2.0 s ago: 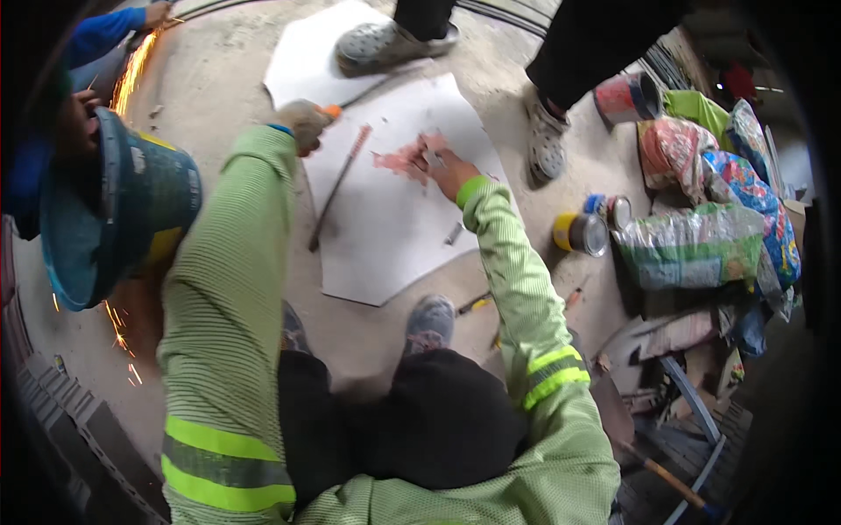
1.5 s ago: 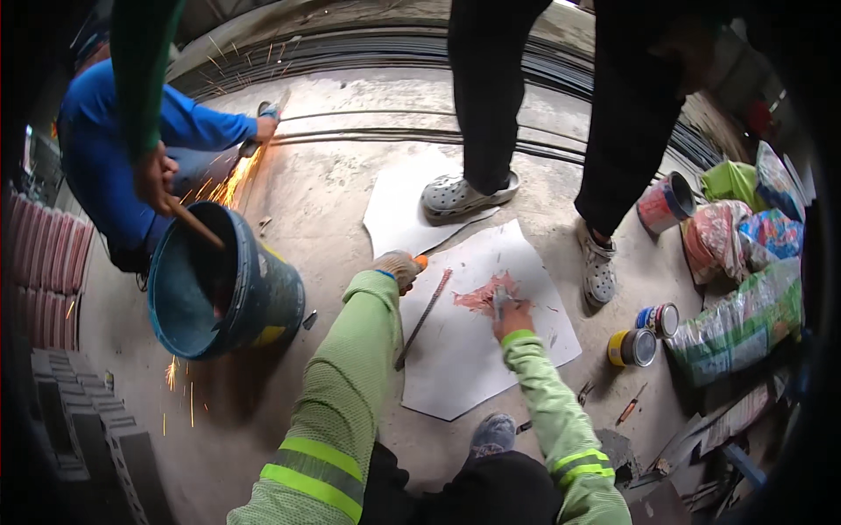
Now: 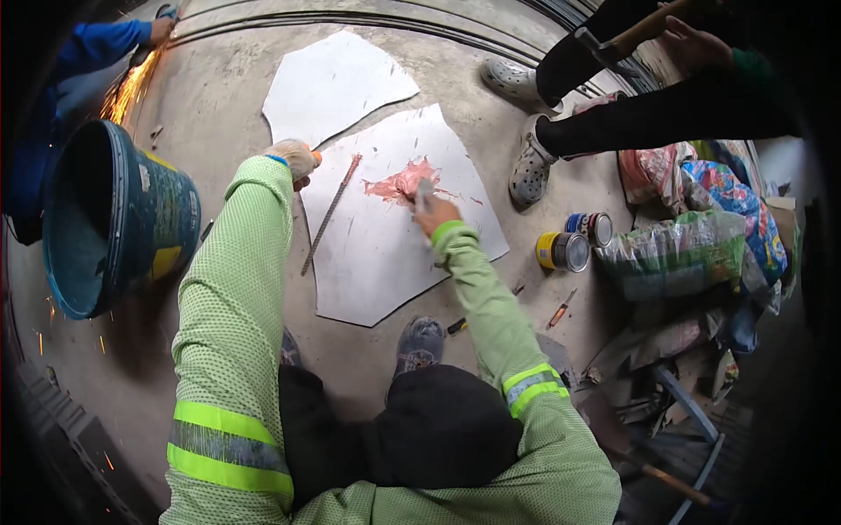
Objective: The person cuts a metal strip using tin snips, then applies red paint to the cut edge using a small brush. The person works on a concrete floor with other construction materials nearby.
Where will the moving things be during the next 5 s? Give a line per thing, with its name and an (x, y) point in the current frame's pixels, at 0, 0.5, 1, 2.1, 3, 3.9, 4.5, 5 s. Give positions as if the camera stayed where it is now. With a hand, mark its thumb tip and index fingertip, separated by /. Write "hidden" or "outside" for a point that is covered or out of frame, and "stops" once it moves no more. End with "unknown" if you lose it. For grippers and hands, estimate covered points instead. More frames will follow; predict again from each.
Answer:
galvanized metal channel strip: (423, 196) (414, 207) (441, 192) (430, 193) (403, 202) (415, 201) (440, 253) (409, 220)
left hand: (319, 160)/(307, 172) (324, 161)/(318, 171) (326, 153)/(319, 162) (327, 145)/(318, 156) (331, 147)/(320, 159) (330, 143)/(316, 159) (321, 139)/(308, 157) (308, 152)/(298, 163)
right hand: (414, 220)/(424, 201) (419, 225)/(425, 207) (428, 211)/(434, 198) (427, 214)/(430, 201) (409, 214)/(409, 200) (412, 224)/(418, 202) (443, 243)/(428, 233) (417, 206)/(399, 205)

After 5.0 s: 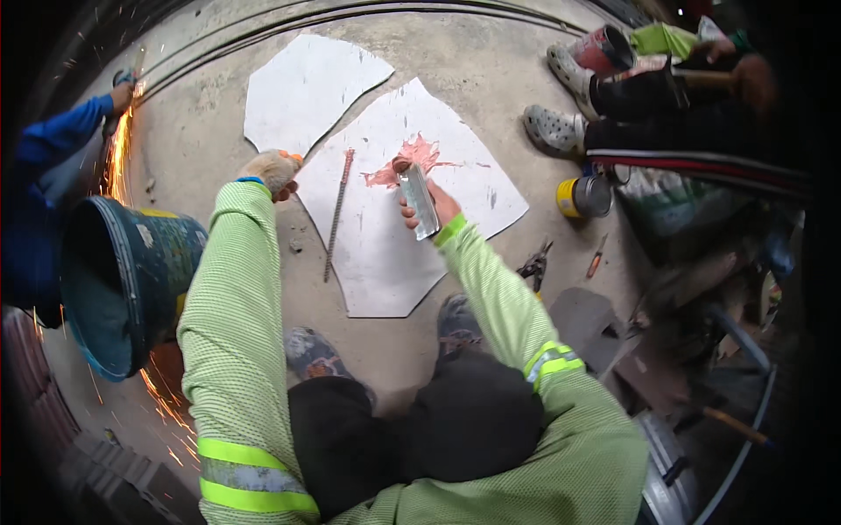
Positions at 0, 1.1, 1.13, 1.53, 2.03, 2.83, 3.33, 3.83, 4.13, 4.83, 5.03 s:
galvanized metal channel strip: (418, 201) (483, 187) (481, 184) (484, 170) (482, 146) (444, 186) (423, 209) (446, 218) (457, 227) (461, 219) (468, 200)
left hand: (297, 161)/(291, 175) (293, 168)/(292, 175) (291, 169)/(291, 176) (294, 171)/(292, 181) (299, 171)/(300, 176) (307, 175)/(301, 188) (319, 166)/(312, 178) (317, 168)/(311, 181) (313, 172)/(310, 186) (301, 105)/(294, 117) (317, 29)/(315, 46)
right hand: (423, 184)/(405, 188) (472, 179)/(474, 184) (474, 176)/(477, 177) (501, 190)/(492, 157) (494, 162)/(478, 133) (456, 209)/(454, 172) (432, 207)/(417, 207) (457, 198)/(432, 213) (465, 202)/(442, 225) (458, 202)/(437, 212) (488, 181)/(451, 194)

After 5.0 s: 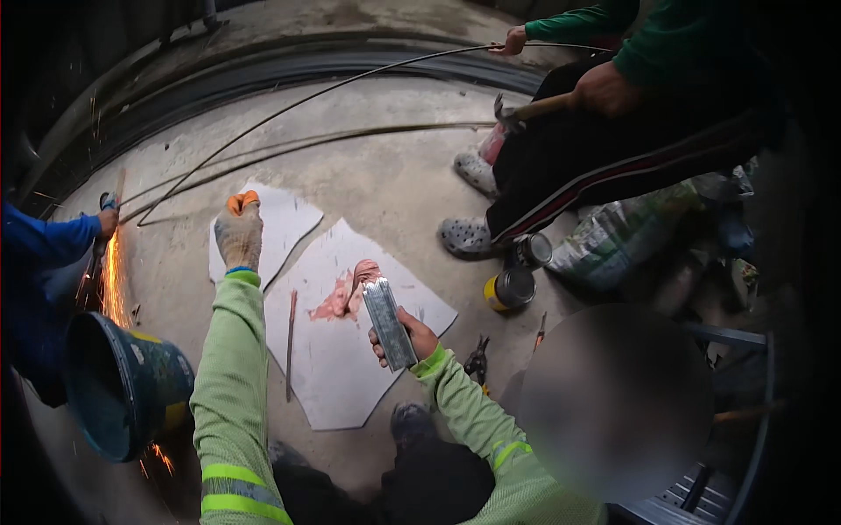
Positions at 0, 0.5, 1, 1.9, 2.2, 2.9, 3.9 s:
galvanized metal channel strip: (388, 323) (401, 279) (393, 304) (401, 330) (428, 308) (389, 315) (369, 339)
long steel rebar rod: (328, 88) (328, 88) (328, 88) (328, 88) (328, 88) (328, 88) (358, 190)
left hand: (253, 194)/(254, 207) (222, 210)/(227, 224) (238, 263)/(238, 272) (240, 271)/(241, 278) (238, 272)/(240, 279) (339, 148)/(312, 104) (388, 222)/(384, 205)
right hand: (402, 304)/(374, 320) (411, 259)/(393, 278) (406, 329)/(410, 296) (416, 317)/(393, 330) (450, 295)/(407, 318) (410, 303)/(380, 308) (382, 331)/(363, 329)

